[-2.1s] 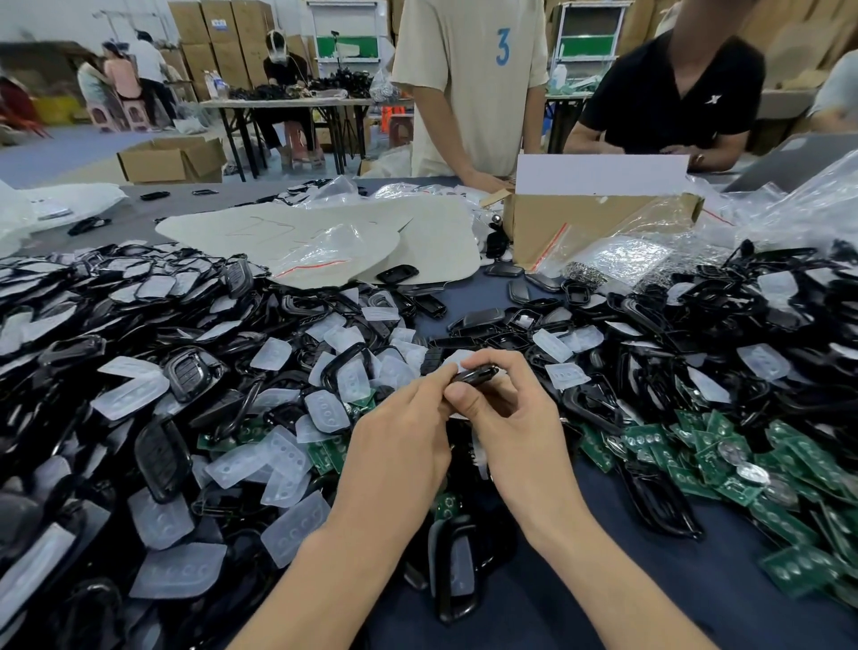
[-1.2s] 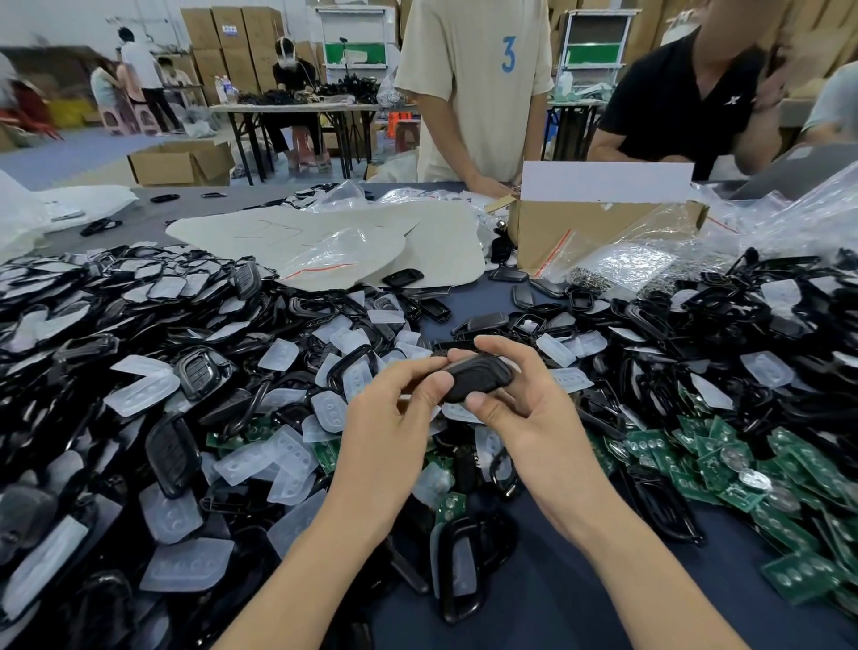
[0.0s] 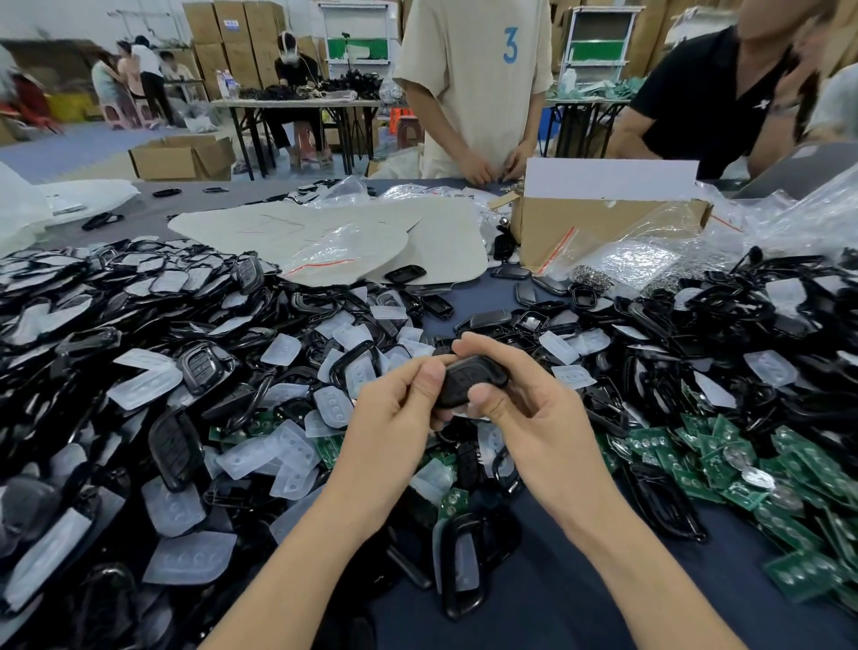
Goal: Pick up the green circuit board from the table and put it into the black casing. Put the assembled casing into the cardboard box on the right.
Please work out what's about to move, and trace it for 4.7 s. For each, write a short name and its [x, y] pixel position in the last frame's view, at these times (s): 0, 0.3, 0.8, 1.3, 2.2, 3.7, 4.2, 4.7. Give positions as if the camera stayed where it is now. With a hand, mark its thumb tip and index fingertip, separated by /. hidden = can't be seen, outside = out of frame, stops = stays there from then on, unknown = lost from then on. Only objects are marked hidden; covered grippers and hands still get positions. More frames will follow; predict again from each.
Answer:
assembled black key fob casing: [471, 379] [477, 386] [452, 391] [464, 390] [465, 377] outside hidden hidden
left hand: [442, 359]/[474, 360] [450, 374]/[482, 369] [453, 406]/[461, 366] [430, 412]/[457, 375] [480, 387]/[467, 347] outside unknown
right hand: [468, 383]/[459, 342] [469, 394]/[472, 371] [458, 400]/[437, 362] [457, 392]/[448, 356] [484, 373]/[480, 356] outside unknown

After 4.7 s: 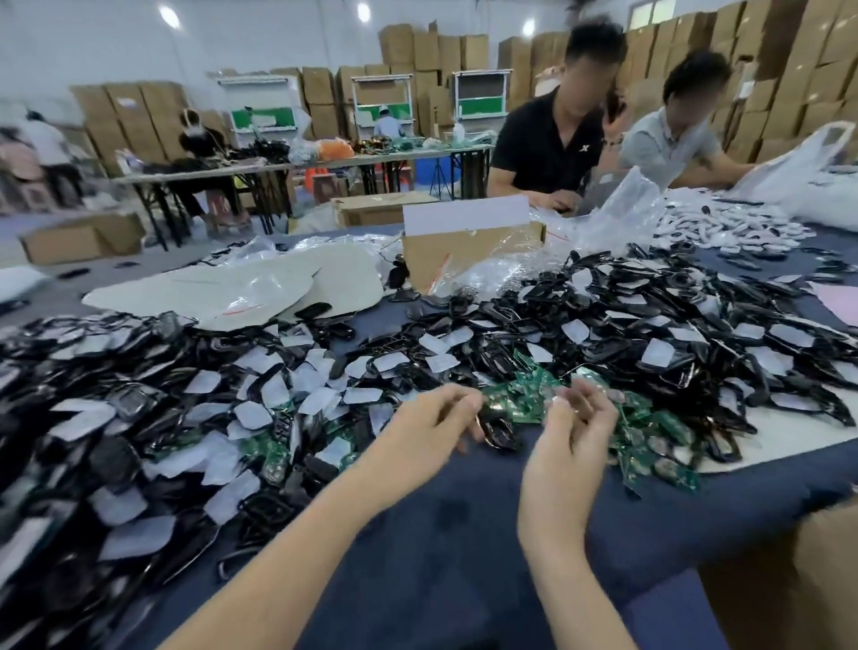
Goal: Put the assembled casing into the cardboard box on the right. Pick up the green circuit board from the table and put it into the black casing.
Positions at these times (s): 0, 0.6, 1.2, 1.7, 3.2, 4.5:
black casing half with translucent button pad: hidden hidden [154, 371] [162, 374] [414, 514] [414, 514]

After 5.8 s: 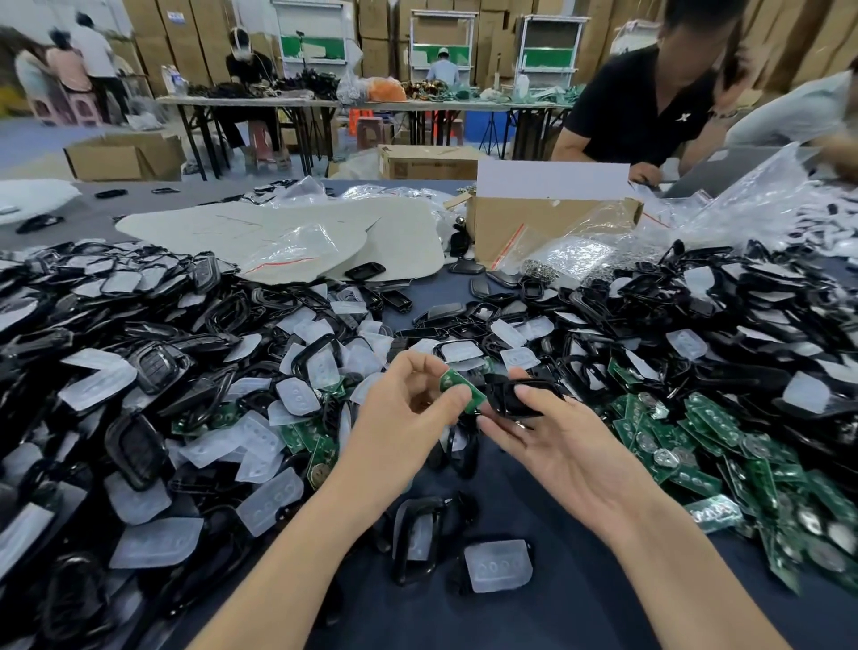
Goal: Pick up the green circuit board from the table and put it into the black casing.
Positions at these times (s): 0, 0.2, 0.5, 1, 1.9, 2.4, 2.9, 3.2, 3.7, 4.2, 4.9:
black casing half with translucent button pad: [495, 566] [495, 566] [495, 566] [495, 566] [495, 566] [495, 566] [502, 565] [463, 393] [398, 352] [385, 353] [431, 359]
green circuit board: [463, 390] [463, 386] [460, 382] [474, 398] [473, 400] [481, 396] [531, 370] [538, 354] [501, 357] [497, 357] [470, 385]
black casing half shell: [523, 397] [525, 398] [511, 399] [485, 393] [480, 396] [485, 395] [534, 374] [537, 360] [504, 361] [499, 362] [476, 382]
left hand: [466, 388]/[448, 379] [461, 383]/[448, 372] [459, 377]/[440, 370] [465, 394]/[457, 382] [473, 396]/[461, 382] [459, 390]/[459, 374] [517, 553]/[508, 521] [472, 394]/[462, 396] [411, 355]/[410, 375] [404, 354]/[404, 367] [429, 368]/[430, 338]
right hand: [509, 393]/[496, 375] [511, 389]/[504, 380] [498, 392]/[483, 404] [480, 411]/[457, 405] [471, 417]/[449, 408] [480, 400]/[460, 396] [530, 373]/[512, 367] [538, 357]/[528, 354] [486, 358]/[481, 347] [486, 358]/[483, 342] [452, 374]/[443, 395]

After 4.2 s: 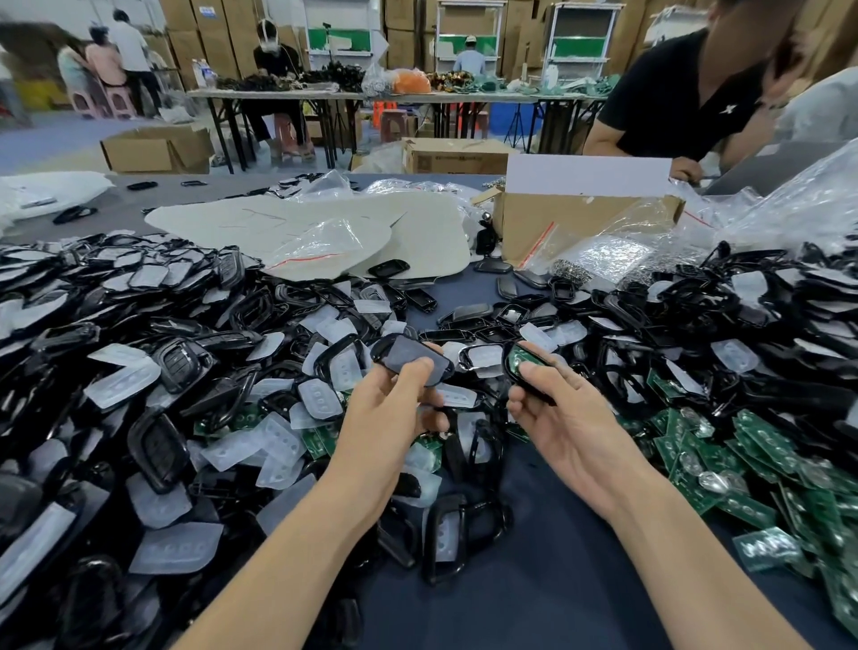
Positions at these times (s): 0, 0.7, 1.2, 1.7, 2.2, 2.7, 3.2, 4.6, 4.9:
black casing half with translucent button pad: [412, 359] [460, 367] [475, 372] [491, 376] [498, 375] [496, 385] [500, 381] [487, 386] [485, 384]
green circuit board: [531, 367] [502, 396] [497, 399] [495, 390] hidden hidden hidden hidden hidden
black casing half shell: [532, 373] [508, 393] [505, 395] [499, 388] [502, 380] [499, 388] [503, 385] [490, 393] [487, 390]
left hand: [431, 361]/[432, 374] [458, 376]/[460, 344] [467, 388]/[473, 338] [458, 405]/[479, 350] [478, 411]/[467, 366] [457, 414]/[476, 377] [481, 396]/[485, 362] [471, 381]/[484, 365] [462, 387]/[481, 367]
right hand: [519, 368]/[516, 350] [482, 384]/[472, 405] [478, 391]/[484, 422] [478, 394]/[463, 398] [476, 382]/[468, 396] [474, 394]/[479, 379] [488, 389]/[492, 380] [484, 407]/[484, 371] [484, 391]/[485, 372]

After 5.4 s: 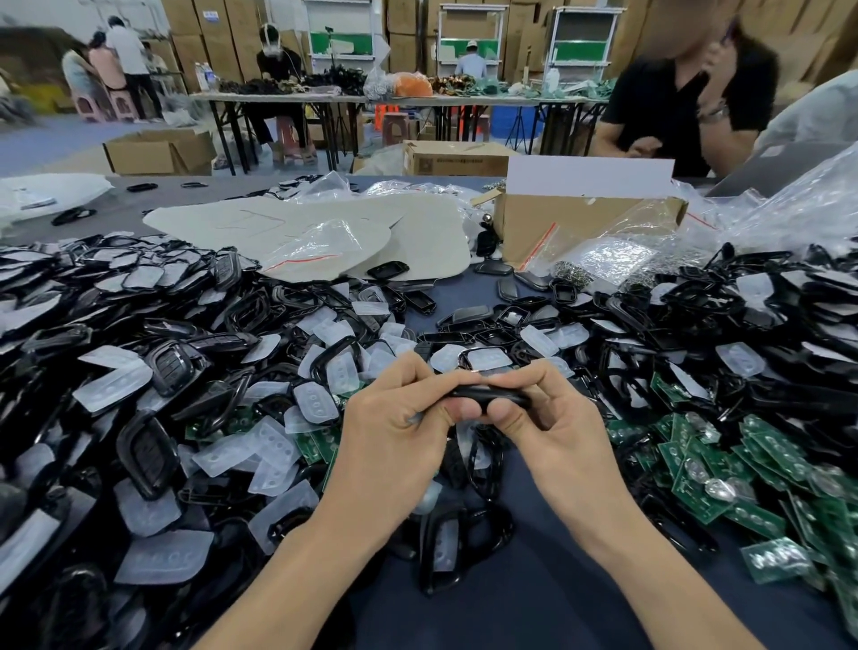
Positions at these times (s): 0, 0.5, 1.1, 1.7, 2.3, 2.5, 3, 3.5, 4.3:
black casing half with translucent button pad: [488, 394] [488, 389] [476, 383] [483, 388] [481, 389] [481, 390] [452, 393] [470, 399] [466, 412]
black casing half shell: [491, 399] [491, 393] [478, 386] [484, 392] [482, 393] [483, 394] [458, 394] [473, 401] [469, 415]
left hand: [464, 395]/[493, 360] [486, 394]/[503, 365] [473, 385]/[485, 360] [489, 395]/[495, 365] [465, 398]/[491, 364] [474, 395]/[493, 364] [447, 355]/[488, 356] [492, 402]/[493, 352] [468, 426]/[491, 398]
right hand: [487, 401]/[491, 392] [495, 395]/[494, 382] [507, 377]/[488, 362] [494, 374]/[443, 369] [493, 379]/[444, 372] [493, 377]/[443, 367] [457, 406]/[456, 398] [488, 398]/[471, 379] [497, 411]/[477, 416]

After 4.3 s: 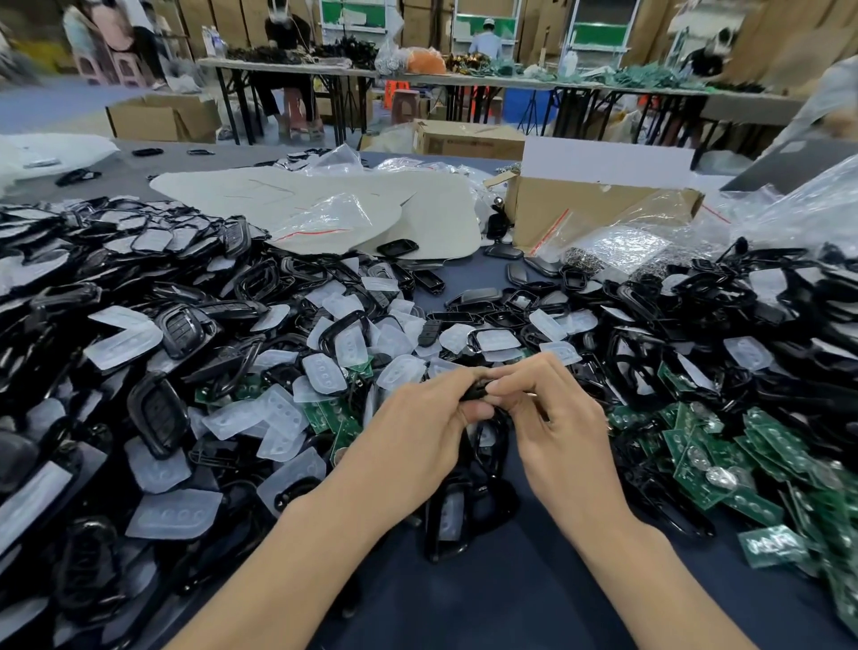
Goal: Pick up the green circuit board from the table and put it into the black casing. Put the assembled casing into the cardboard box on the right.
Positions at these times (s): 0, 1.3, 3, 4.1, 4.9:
black casing half with translucent button pad: [477, 389] [487, 374] hidden hidden hidden
left hand: [478, 403]/[502, 377] [475, 388]/[502, 358] outside [377, 257]/[380, 255] [397, 281]/[395, 279]
right hand: [508, 390]/[490, 393] [502, 373]/[497, 353] [853, 561]/outside [504, 331]/[486, 307] [508, 332]/[494, 307]

